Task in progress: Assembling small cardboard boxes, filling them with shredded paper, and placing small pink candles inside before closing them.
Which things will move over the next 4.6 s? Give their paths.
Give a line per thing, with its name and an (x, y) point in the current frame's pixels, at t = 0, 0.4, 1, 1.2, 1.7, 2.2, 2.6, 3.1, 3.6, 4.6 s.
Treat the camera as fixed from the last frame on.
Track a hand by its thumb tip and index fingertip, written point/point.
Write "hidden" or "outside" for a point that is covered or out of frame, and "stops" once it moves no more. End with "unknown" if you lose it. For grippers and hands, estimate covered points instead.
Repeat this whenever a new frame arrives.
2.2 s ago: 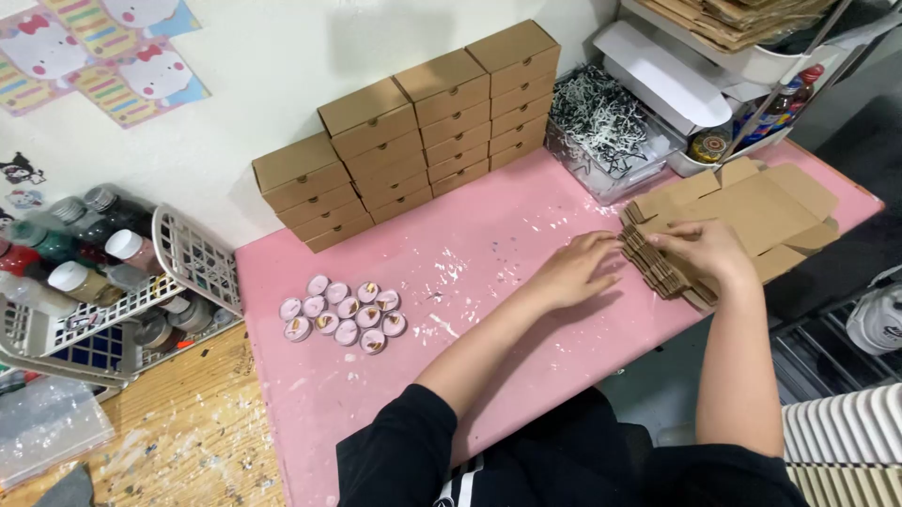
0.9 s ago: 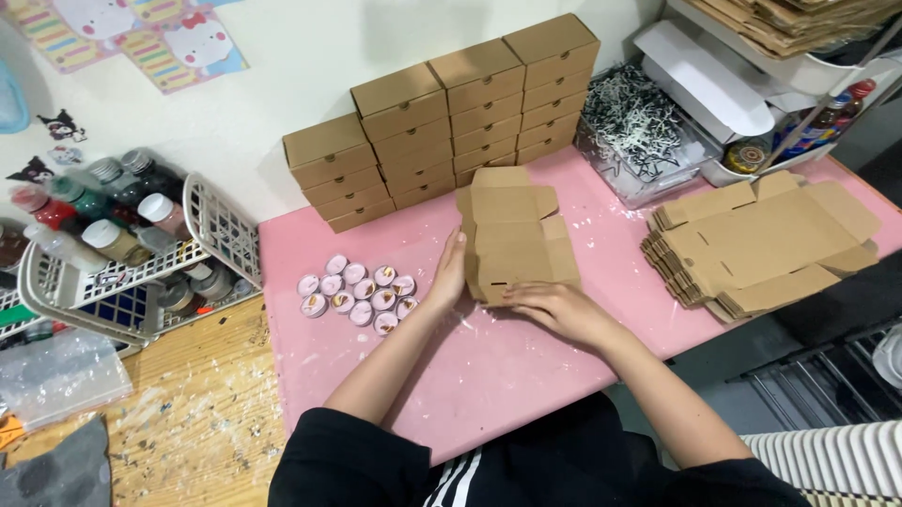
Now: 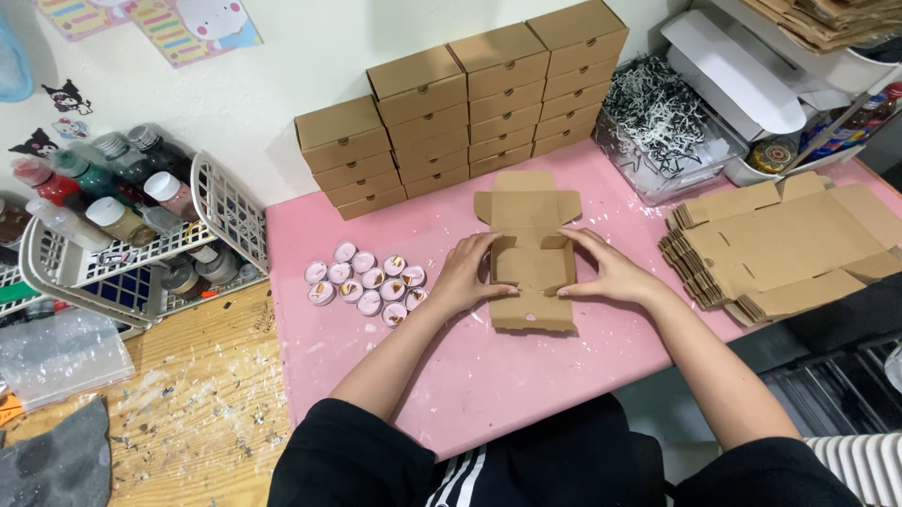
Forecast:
brown cardboard box: (531, 261) (530, 258) (531, 255) (533, 251) (534, 246) (534, 244) (542, 236) (541, 246) stops
bunch of black and white shredded paper: hidden hidden hidden hidden hidden hidden hidden hidden (684, 109) (607, 104)
left hand: (514, 296)/(500, 232) (516, 301)/(501, 238) (499, 337)/(514, 247) (516, 307)/(505, 239) (522, 293)/(512, 276) (517, 300)/(509, 285) (522, 293)/(520, 245) (623, 186)/(609, 167) (657, 137)/(669, 100) (584, 108)/(591, 97)
right hand: (562, 295)/(559, 228) (528, 299)/(527, 234) (529, 293)/(535, 239) (550, 259)/(534, 236) (552, 271)/(554, 265) (546, 300)/(556, 292) (566, 262)/(560, 229) (653, 161)/(667, 117) (685, 121)/(696, 85) (642, 109)/(639, 96)

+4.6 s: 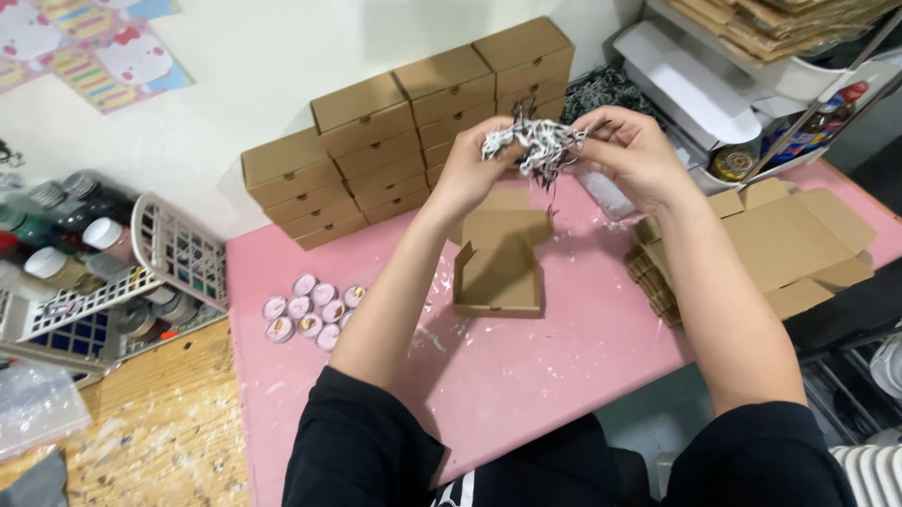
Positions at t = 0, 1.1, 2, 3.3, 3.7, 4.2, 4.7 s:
bunch of black and white shredded paper: (537, 144) (482, 310) (491, 294) (438, 368) stops
small clear plastic bag: hidden hidden hidden (478, 288) (463, 311) (444, 320) (451, 339)
left hand: (523, 144)/(530, 132) (472, 288)/(476, 267) (502, 309)/(491, 304) (441, 255)/(431, 209) (453, 296)/(453, 266) (443, 293)/(437, 283) (454, 299)/(455, 290)
right hand: (577, 144)/(573, 131) (520, 294)/(505, 290) (616, 205)/(634, 187) (485, 265)/(488, 269) (470, 290)/(483, 294) (466, 306)/(460, 280) (472, 308)/(469, 299)

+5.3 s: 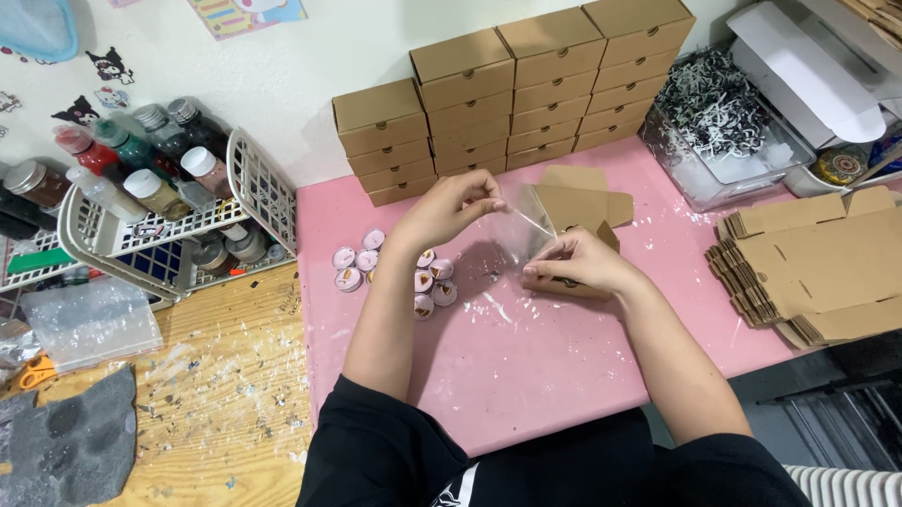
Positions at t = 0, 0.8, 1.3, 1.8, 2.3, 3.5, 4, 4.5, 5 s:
small clear plastic bag: (510, 242) (463, 180) (478, 235) (522, 303) (518, 297) (563, 192) (584, 216) (574, 250) (574, 252)
small pink candle: (444, 293) (445, 293) (511, 245) (556, 232) (551, 251) (578, 204) (597, 221) (586, 255) (585, 257)
left hand: (502, 204)/(496, 203) (473, 186)/(457, 176) (493, 204)/(478, 195) (530, 278)/(529, 274) (538, 273)/(537, 268) (526, 184)/(513, 156) (540, 207)/(544, 207) (539, 243)/(527, 245) (539, 247)/(528, 250)
right hand: (533, 273)/(528, 272) (449, 313)/(458, 283) (520, 273)/(515, 231) (567, 249)/(561, 210) (568, 266)/(546, 233) (603, 207)/(595, 203) (631, 215)/(638, 191) (616, 252)/(610, 241) (615, 253)/(612, 240)

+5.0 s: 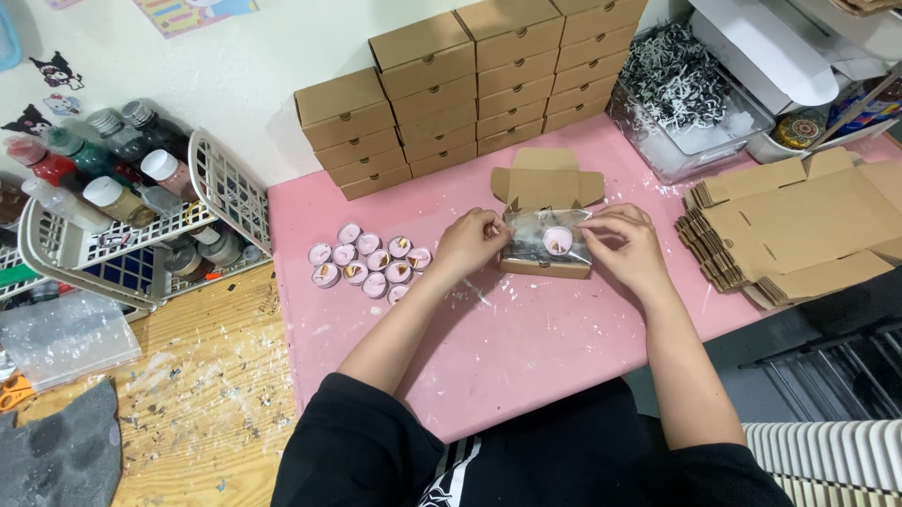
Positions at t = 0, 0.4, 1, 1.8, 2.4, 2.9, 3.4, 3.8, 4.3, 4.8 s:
brown cardboard box: (545, 225) (545, 225) (553, 227) (564, 236) (555, 239) stops
left hand: (512, 235)/(501, 239) (512, 238)/(503, 217) (535, 286)/(511, 210) (545, 282)/(512, 201) (542, 277)/(506, 206) (539, 272)/(507, 208) (529, 248)/(515, 214) (519, 236)/(517, 216) stops
right hand: (586, 235)/(582, 223) (579, 245)/(577, 235) (595, 226)/(592, 223) (602, 220)/(601, 216) (564, 253)/(602, 196) (588, 242)/(591, 208) (570, 257)/(567, 218) (586, 229)/(565, 221) (580, 249)/(569, 218) (580, 247)/(594, 189)

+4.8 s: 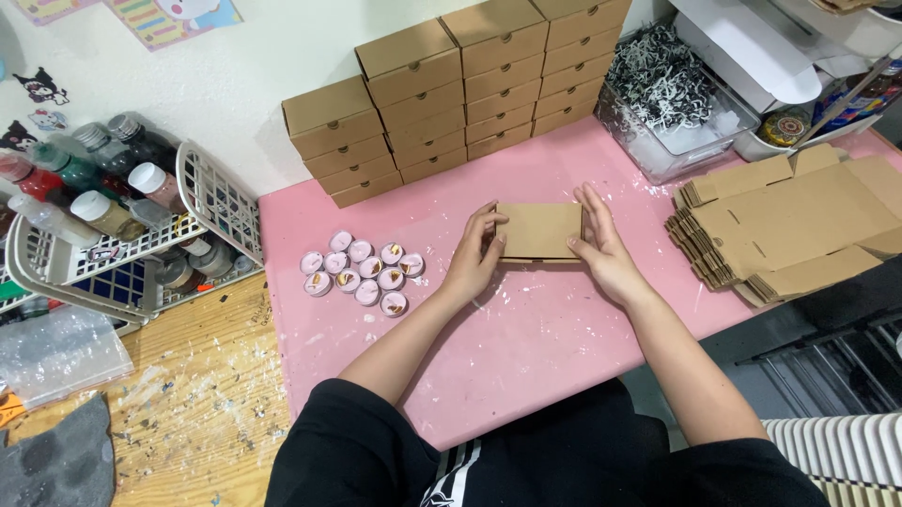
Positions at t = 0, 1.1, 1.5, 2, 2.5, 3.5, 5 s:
brown cardboard box: (538, 232) (324, 95) stops
brown cardboard box: (789, 220) (789, 220) (789, 220) (789, 220) (812, 213) (716, 131) (550, 241)
left hand: (505, 238)/(507, 220) (340, 138)/(243, 89) (320, 133)/(272, 105) (377, 125)/(303, 90) (657, 250)/(661, 225) (615, 193)/(643, 188) (535, 278)/(520, 219)
right hand: (568, 245)/(579, 188) (520, 97)/(523, 44) (485, 97)/(480, 38) (550, 97)/(571, 42) (709, 224)/(720, 218) (667, 247)/(653, 232) (552, 283)/(560, 214)

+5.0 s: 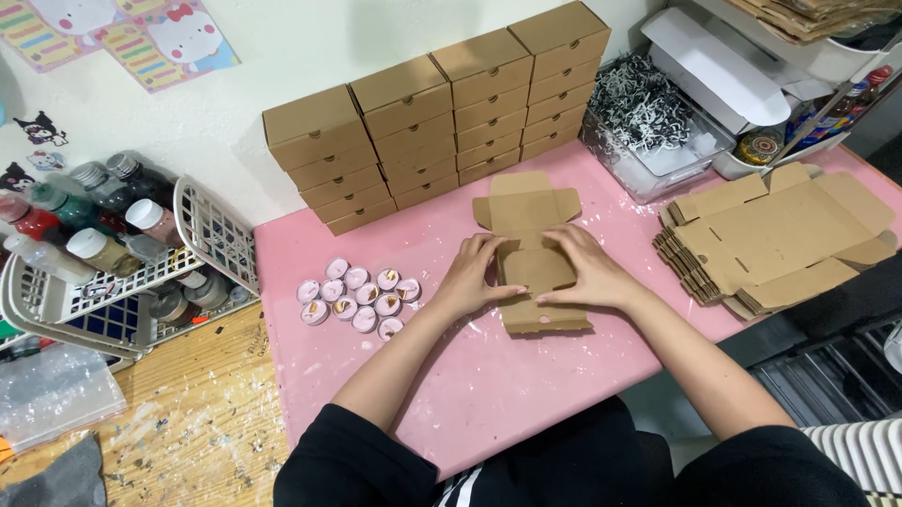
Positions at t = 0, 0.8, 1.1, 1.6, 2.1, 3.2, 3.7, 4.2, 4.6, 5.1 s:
brown cardboard box: (536, 259) (534, 255) (536, 248) (533, 249) (532, 246) (533, 239) (542, 245) stops
bunch of black and white shredded paper: hidden hidden hidden hidden hidden hidden hidden (640, 127) (629, 132) (560, 137)
left hand: (523, 296)/(506, 239) (515, 328)/(516, 243) (517, 284)/(509, 239) (525, 295)/(516, 267) (529, 300)/(518, 282) (527, 294)/(519, 271) (596, 181)/(591, 173) (631, 141)/(630, 105) (615, 137)/(626, 126) (544, 143)/(553, 131)
right hand: (540, 300)/(544, 233) (525, 292)/(526, 242) (581, 228)/(542, 227) (556, 251)/(558, 264) (544, 298)/(550, 283) (541, 303)/(549, 284) (634, 153)/(619, 125) (643, 133)/(643, 108) (651, 155)/(644, 142) (655, 154)/(652, 91)

